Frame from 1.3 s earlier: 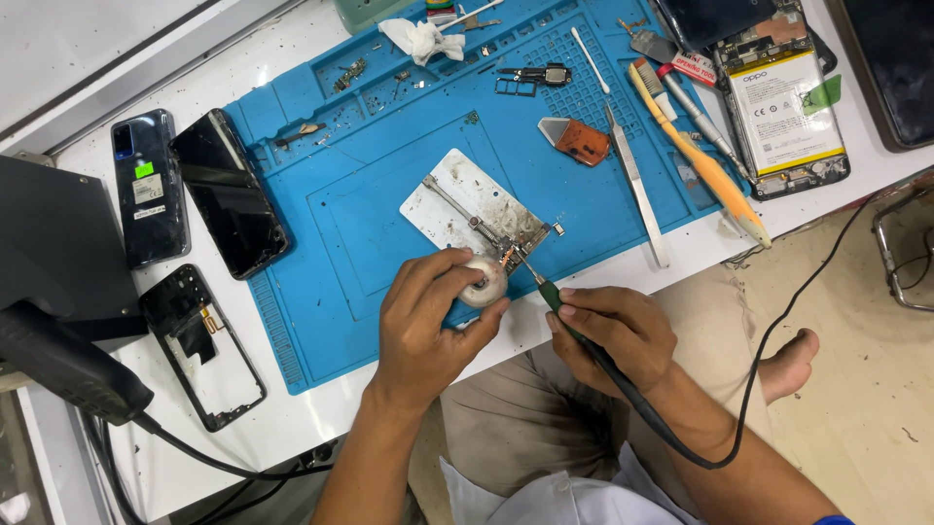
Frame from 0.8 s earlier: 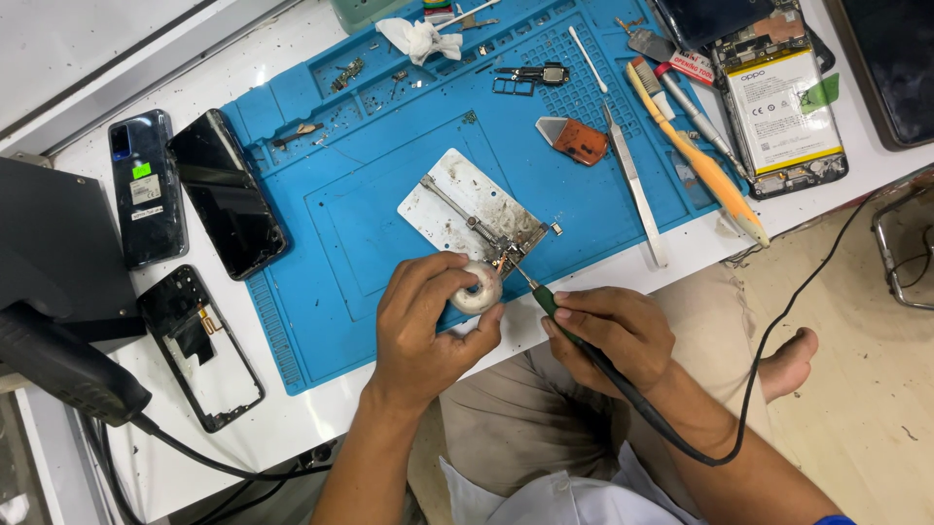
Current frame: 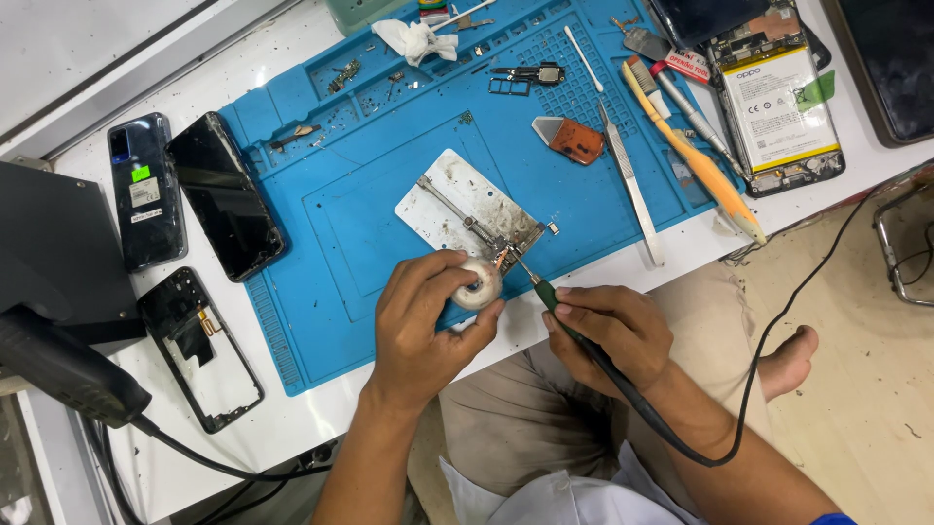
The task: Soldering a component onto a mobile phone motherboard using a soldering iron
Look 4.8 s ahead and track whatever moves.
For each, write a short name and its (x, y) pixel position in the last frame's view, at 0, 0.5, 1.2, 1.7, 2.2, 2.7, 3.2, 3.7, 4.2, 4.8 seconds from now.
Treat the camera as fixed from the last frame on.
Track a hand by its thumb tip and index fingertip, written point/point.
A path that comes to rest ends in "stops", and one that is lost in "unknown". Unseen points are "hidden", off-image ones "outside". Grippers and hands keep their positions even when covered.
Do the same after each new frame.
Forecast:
green and black soldering iron: (585, 344) (586, 344) (589, 345) (591, 343) (591, 343) (591, 342) (591, 342) (591, 340) (593, 341) (607, 335)
right hand: (542, 317)/(553, 304) (542, 316)/(551, 305) (542, 313)/(555, 300) (543, 314)/(552, 305) (543, 314)/(554, 303) (542, 313)/(553, 300) (544, 314)/(555, 301) (546, 311)/(557, 302) (549, 314)/(557, 305) (564, 308)/(576, 300)

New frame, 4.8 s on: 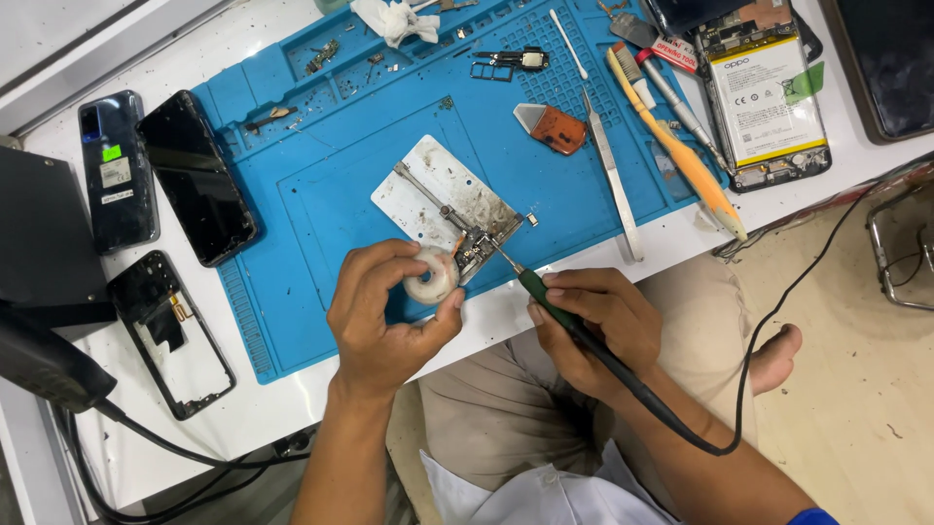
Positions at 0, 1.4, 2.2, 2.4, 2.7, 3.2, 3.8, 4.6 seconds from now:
green and black soldering iron: (578, 331) (565, 315) (563, 322) (561, 325) (564, 326) (563, 325) (566, 335) (567, 337)
small solder wire spool: (430, 276) (446, 300) (441, 301) (441, 300) (442, 302) (445, 300) (448, 300) (454, 302)
left hand: (460, 284)/(423, 269) (477, 303)/(439, 290) (472, 303)/(434, 293) (472, 303)/(434, 293) (473, 304)/(435, 294) (472, 304)/(439, 294) (475, 303)/(441, 294) (482, 308)/(450, 294)
right hand: (536, 303)/(547, 295) (524, 294)/(535, 291) (521, 300)/(529, 296) (520, 304)/(526, 300) (520, 305)/(526, 301) (520, 305)/(526, 298) (518, 306)/(521, 299) (523, 312)/(526, 308)

